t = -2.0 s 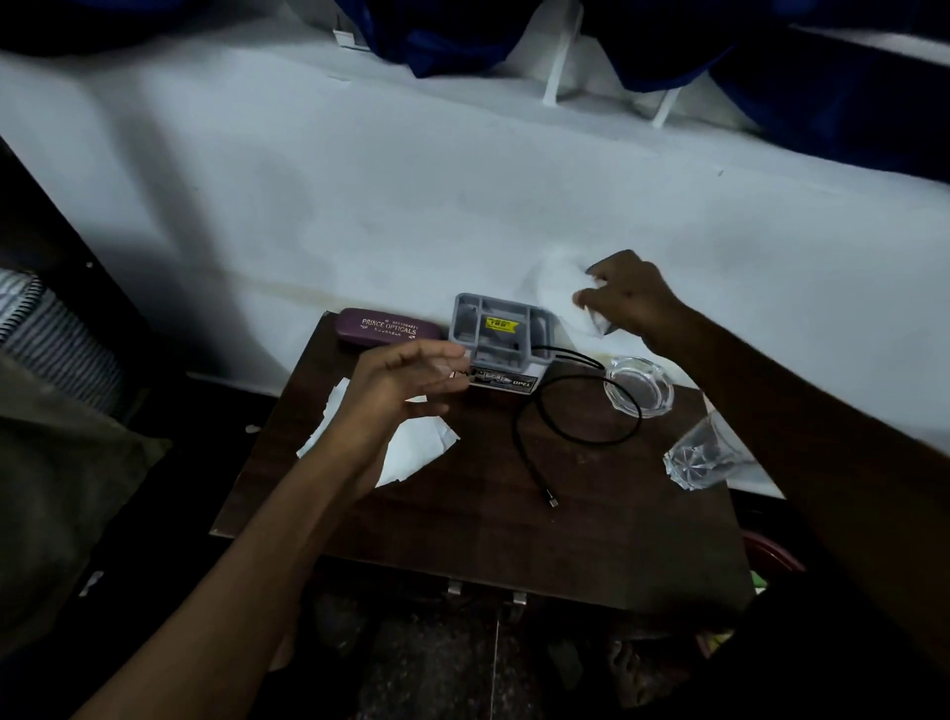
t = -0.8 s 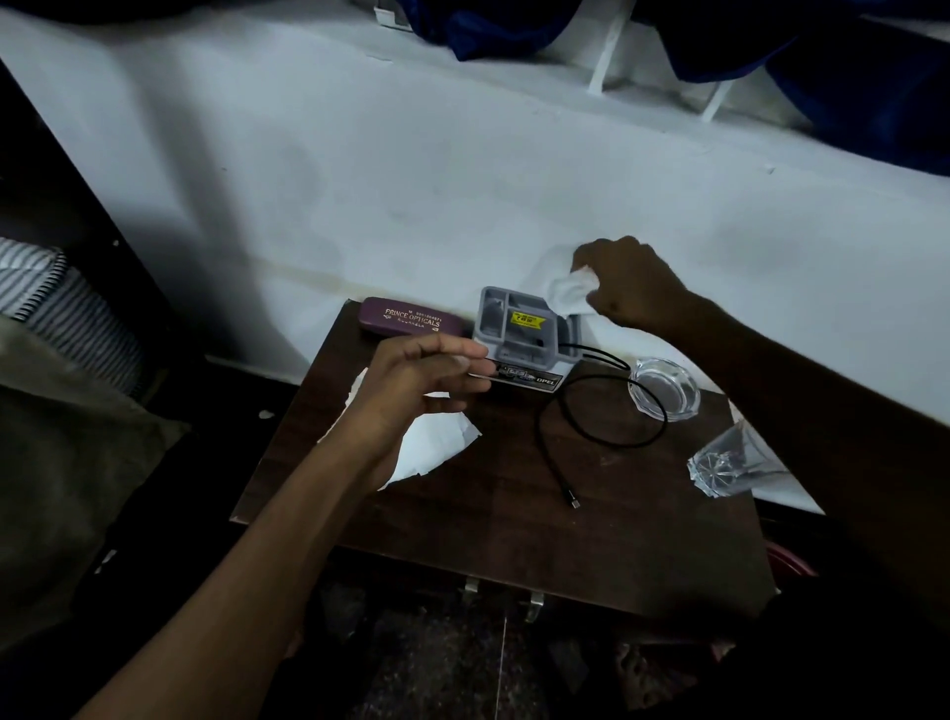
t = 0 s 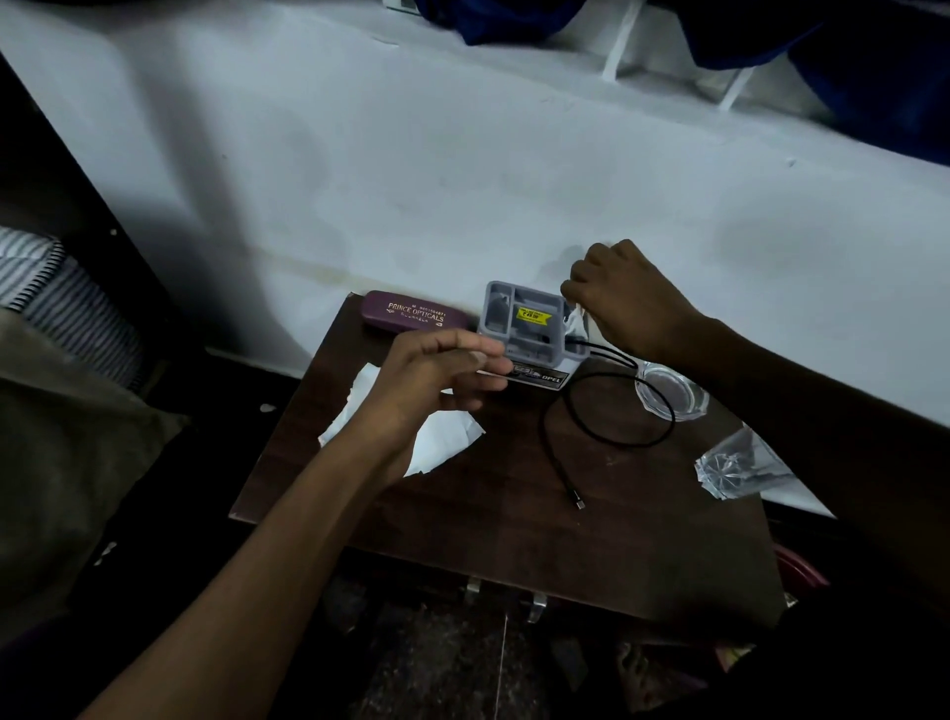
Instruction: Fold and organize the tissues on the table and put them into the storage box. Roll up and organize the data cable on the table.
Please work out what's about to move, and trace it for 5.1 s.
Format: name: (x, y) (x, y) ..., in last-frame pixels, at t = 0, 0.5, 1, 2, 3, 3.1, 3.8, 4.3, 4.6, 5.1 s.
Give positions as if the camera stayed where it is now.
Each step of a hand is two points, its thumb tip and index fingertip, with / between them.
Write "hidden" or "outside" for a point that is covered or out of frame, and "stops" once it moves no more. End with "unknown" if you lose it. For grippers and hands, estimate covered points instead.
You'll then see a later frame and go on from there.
white tissue stack: (576, 319) (575, 323) (581, 292) (486, 422) (500, 478) (500, 480) (507, 520) stops
black data cable: (604, 407) (604, 407) (604, 407) (604, 407) (604, 407) (604, 407) (604, 407) (590, 401) (601, 422) (817, 413)
left hand: (475, 358)/(496, 355) (462, 353)/(485, 349) (439, 339)/(462, 335) (396, 331)/(423, 331) (415, 351)/(434, 355) (406, 373)/(409, 366) (393, 406)/(374, 370) (491, 411)/(496, 408) (537, 424)/(550, 415) (832, 443)/(842, 382)
right hand: (616, 299)/(587, 300) (616, 309)/(585, 304) (623, 273)/(602, 268) (504, 445)/(487, 404) (526, 480)/(540, 451) (532, 488)/(541, 440) (596, 447)/(595, 424) (622, 387)/(623, 375) (644, 413)/(644, 403) (889, 434)/(907, 387)

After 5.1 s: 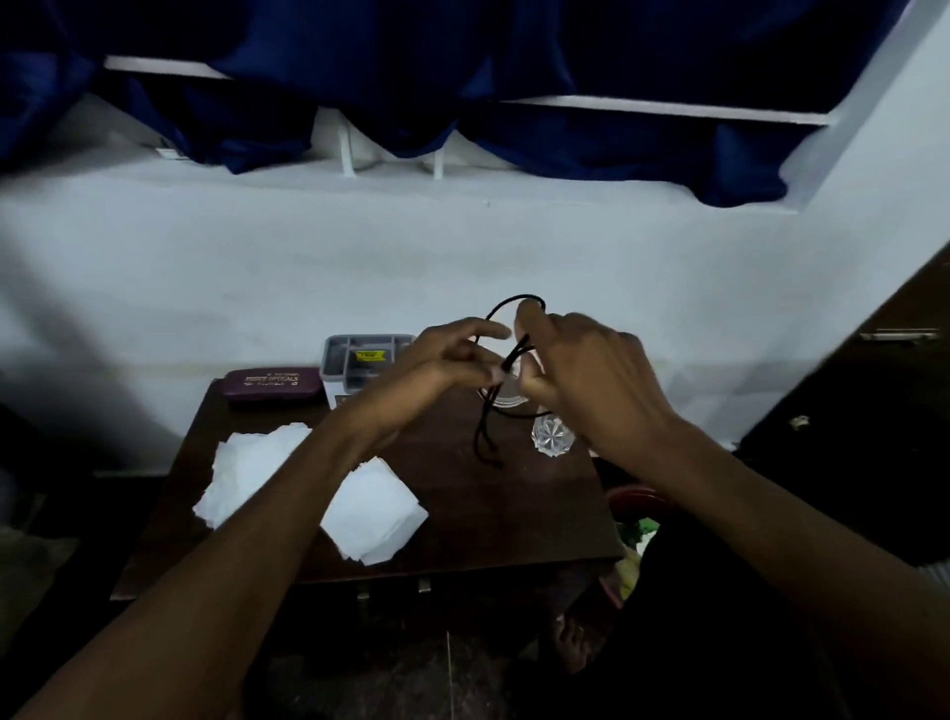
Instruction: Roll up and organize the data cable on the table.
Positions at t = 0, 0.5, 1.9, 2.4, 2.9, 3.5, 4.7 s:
black data cable: (508, 364) (531, 365) (511, 320) (498, 330) (529, 376) (574, 333) (561, 333)
left hand: (497, 379)/(511, 339) (480, 359)/(487, 378) (493, 253)/(530, 247) (505, 242)/(529, 233) (492, 380)/(529, 344) (545, 300)/(549, 315) (501, 279)/(523, 311)
right hand: (537, 364)/(533, 331) (581, 313)/(583, 321) (571, 282)/(528, 325) (481, 358)/(462, 382) (537, 327)/(537, 374) (588, 310)/(561, 331) (570, 264)/(554, 269)

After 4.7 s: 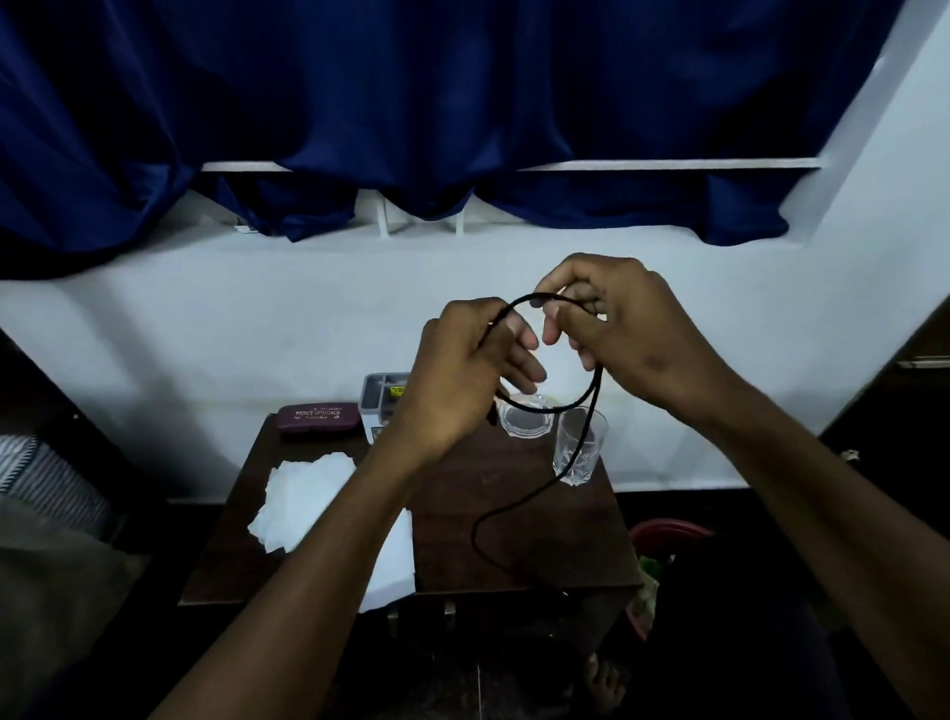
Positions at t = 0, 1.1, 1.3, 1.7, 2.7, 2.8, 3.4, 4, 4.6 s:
black data cable: (546, 364) (545, 376) (545, 373) (537, 361) (528, 339) (540, 342) (541, 326) (543, 356) (518, 501)
left hand: (500, 321)/(520, 346) (516, 347)/(497, 299) (489, 332)/(508, 353) (471, 347)/(489, 366) (472, 337)/(491, 352) (505, 358)/(514, 367) (470, 304)/(492, 331) (506, 393)/(530, 388) (484, 494)/(490, 509)
right hand: (555, 306)/(541, 311) (540, 330)/(516, 314) (540, 329)/(526, 291) (573, 335)/(533, 294) (580, 312)/(554, 327) (582, 297)/(552, 309) (559, 311)/(555, 324) (588, 326)/(570, 332) (507, 470)/(498, 472)

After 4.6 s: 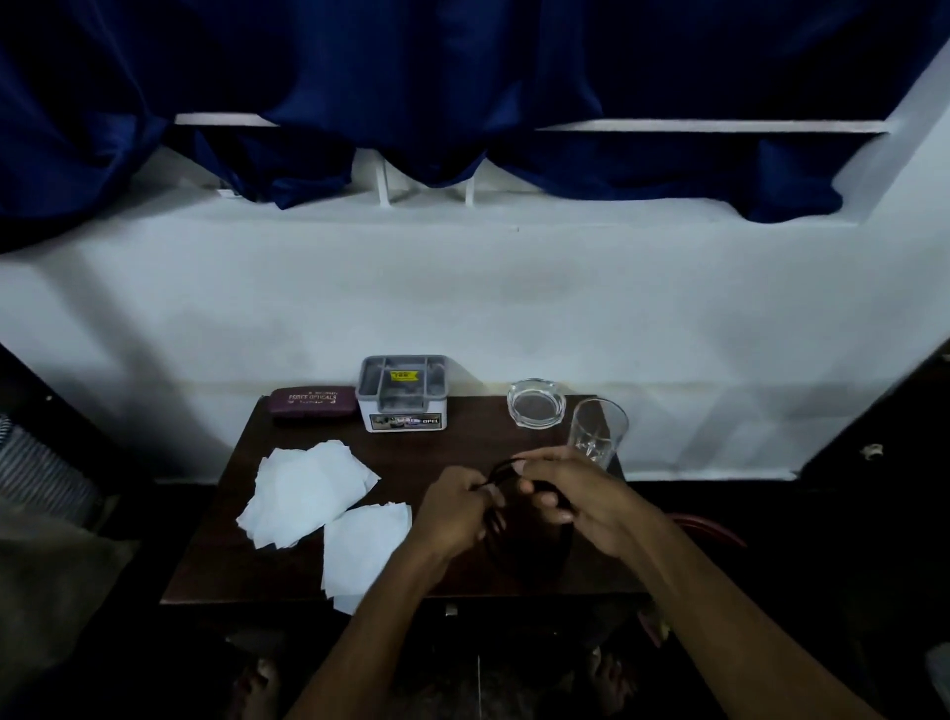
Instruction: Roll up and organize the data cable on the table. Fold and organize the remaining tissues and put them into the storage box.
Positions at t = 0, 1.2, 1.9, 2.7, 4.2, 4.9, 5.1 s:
white tissue stack: (361, 551) (361, 551) (365, 551) (376, 582) (419, 372) (424, 361) (428, 374)
black data cable: (528, 505) (460, 400) (460, 413) stops
left hand: (491, 495)/(498, 512) (460, 436)/(455, 434) (316, 548)/(299, 553) (365, 598)/(343, 591) (364, 412)/(379, 381) (412, 420)/(425, 388) (416, 426)/(430, 392)
right hand: (517, 471)/(507, 471) (482, 422)/(492, 376) (410, 526)/(423, 519) (413, 569)/(454, 567) (432, 329)/(438, 360) (435, 352)/(419, 358) (440, 364)/(431, 371)

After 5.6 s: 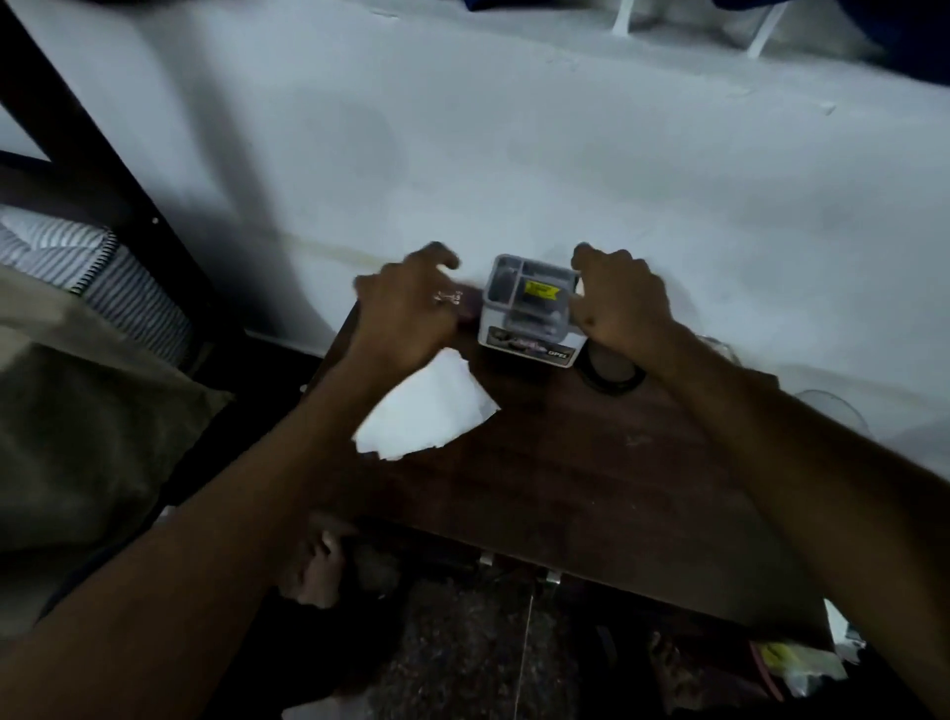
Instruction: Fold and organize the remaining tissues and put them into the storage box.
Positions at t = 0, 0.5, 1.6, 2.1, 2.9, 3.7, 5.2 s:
white tissue stack: (430, 407) (430, 407) (464, 408) (475, 427) (433, 429) (465, 393) (517, 425)
left hand: (449, 305)/(457, 270) (378, 402)/(371, 396) (412, 391)/(412, 370) (407, 421)/(401, 393) (398, 384)/(396, 402) (444, 379)/(444, 372) (477, 406)/(491, 406)
right hand: (582, 303)/(588, 282) (478, 368)/(462, 341) (503, 387)/(502, 375) (550, 402)/(547, 388) (473, 438)/(486, 423) (500, 377)/(496, 365) (565, 440)/(573, 418)

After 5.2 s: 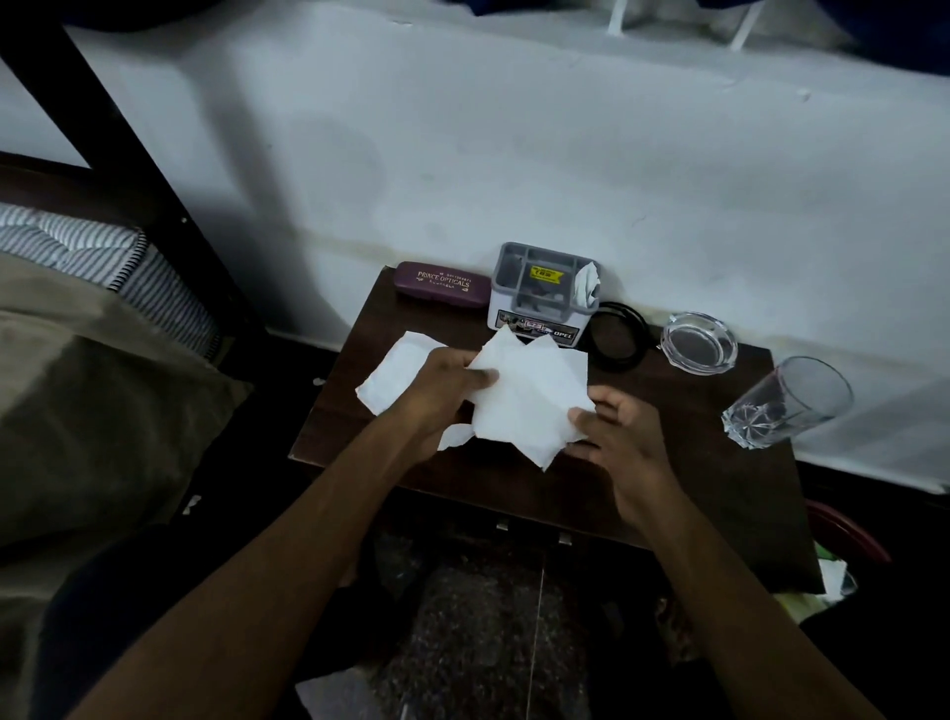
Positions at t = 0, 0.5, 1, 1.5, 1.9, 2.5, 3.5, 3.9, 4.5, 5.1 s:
white tissue stack: (530, 395) (512, 384) (508, 411) (534, 372) (534, 379) (527, 346) (549, 238) (550, 249) (542, 241) (542, 241)
white tissue sheets: (399, 377) (399, 377) (399, 377) (399, 377) (399, 377) (399, 377) (399, 377) (399, 377) (399, 377) (442, 380)
left hand: (491, 381)/(504, 381) (477, 369)/(489, 365) (485, 362)/(490, 377) (528, 370)/(528, 360) (511, 375)/(525, 360) (472, 348)/(501, 336) (441, 293)/(463, 270) (425, 291)/(447, 270) (429, 388)/(375, 345) (444, 368)/(445, 359)
right hand: (574, 410)/(580, 391) (605, 401)/(616, 385) (552, 428)/(560, 420) (572, 354)/(542, 360) (548, 370)/(541, 359) (565, 355)/(550, 337) (575, 229)/(544, 223) (572, 235)/(541, 233) (538, 276)/(528, 236) (483, 401)/(489, 402)

